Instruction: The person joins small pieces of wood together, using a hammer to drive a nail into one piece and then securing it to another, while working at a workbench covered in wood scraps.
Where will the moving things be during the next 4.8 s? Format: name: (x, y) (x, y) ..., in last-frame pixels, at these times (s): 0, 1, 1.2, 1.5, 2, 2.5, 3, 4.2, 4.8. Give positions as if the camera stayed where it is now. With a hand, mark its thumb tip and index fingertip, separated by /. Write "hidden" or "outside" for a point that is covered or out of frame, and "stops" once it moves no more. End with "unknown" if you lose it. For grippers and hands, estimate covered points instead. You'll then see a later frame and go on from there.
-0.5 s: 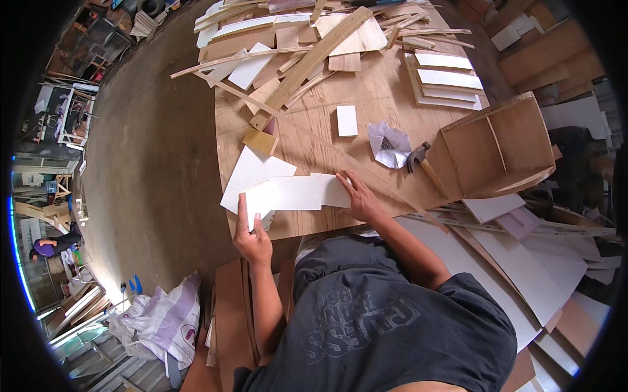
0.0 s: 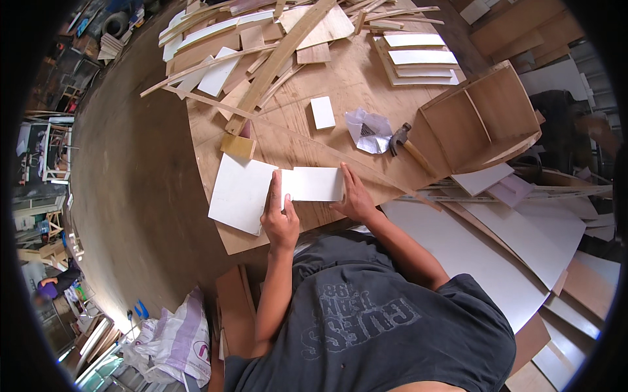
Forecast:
white L-shaped wood assembly: (306, 184) (288, 180) (273, 173) (280, 180) (283, 186) (283, 186) (286, 185) (299, 197) (299, 197)
small white wood panel: (337, 186) (320, 195) (331, 184) (325, 184) (311, 185) (313, 183) (318, 181) (301, 183) (304, 173)
left hand: (285, 197)/(273, 173) (276, 192)/(265, 165) (259, 187)/(245, 162) (270, 191)/(258, 165) (286, 194)/(276, 168) (286, 194)/(275, 167) (291, 194)/(273, 165) (279, 192)/(276, 182) (267, 188)/(265, 179)
right hand: (332, 204)/(342, 163) (331, 202)/(331, 159) (344, 202)/(351, 160) (340, 202)/(345, 163) (326, 200)/(324, 166) (324, 200)/(325, 165) (326, 200)/(334, 161) (319, 203)/(319, 152) (320, 196)/(325, 147)

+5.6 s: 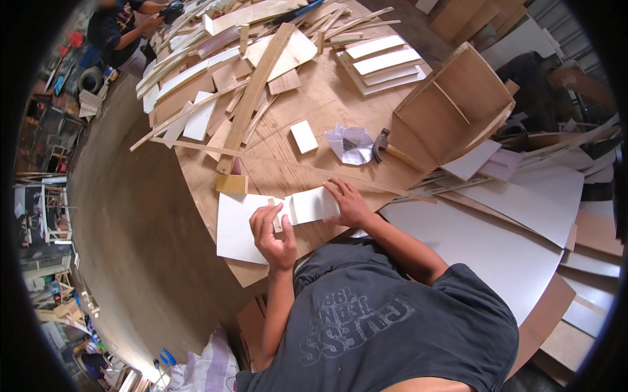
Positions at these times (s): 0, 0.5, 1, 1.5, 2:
small nail: hidden hidden hidden (352, 159) (334, 195)
left hand: (284, 216)/(280, 206) (340, 168)/(338, 163) (341, 170)/(341, 167) (338, 170)/(337, 160) (331, 200)/(336, 198)
right hand: (328, 215)/(327, 183) (351, 148)/(351, 146) (350, 150)/(351, 152) (356, 161)/(354, 156) (338, 198)/(334, 192)

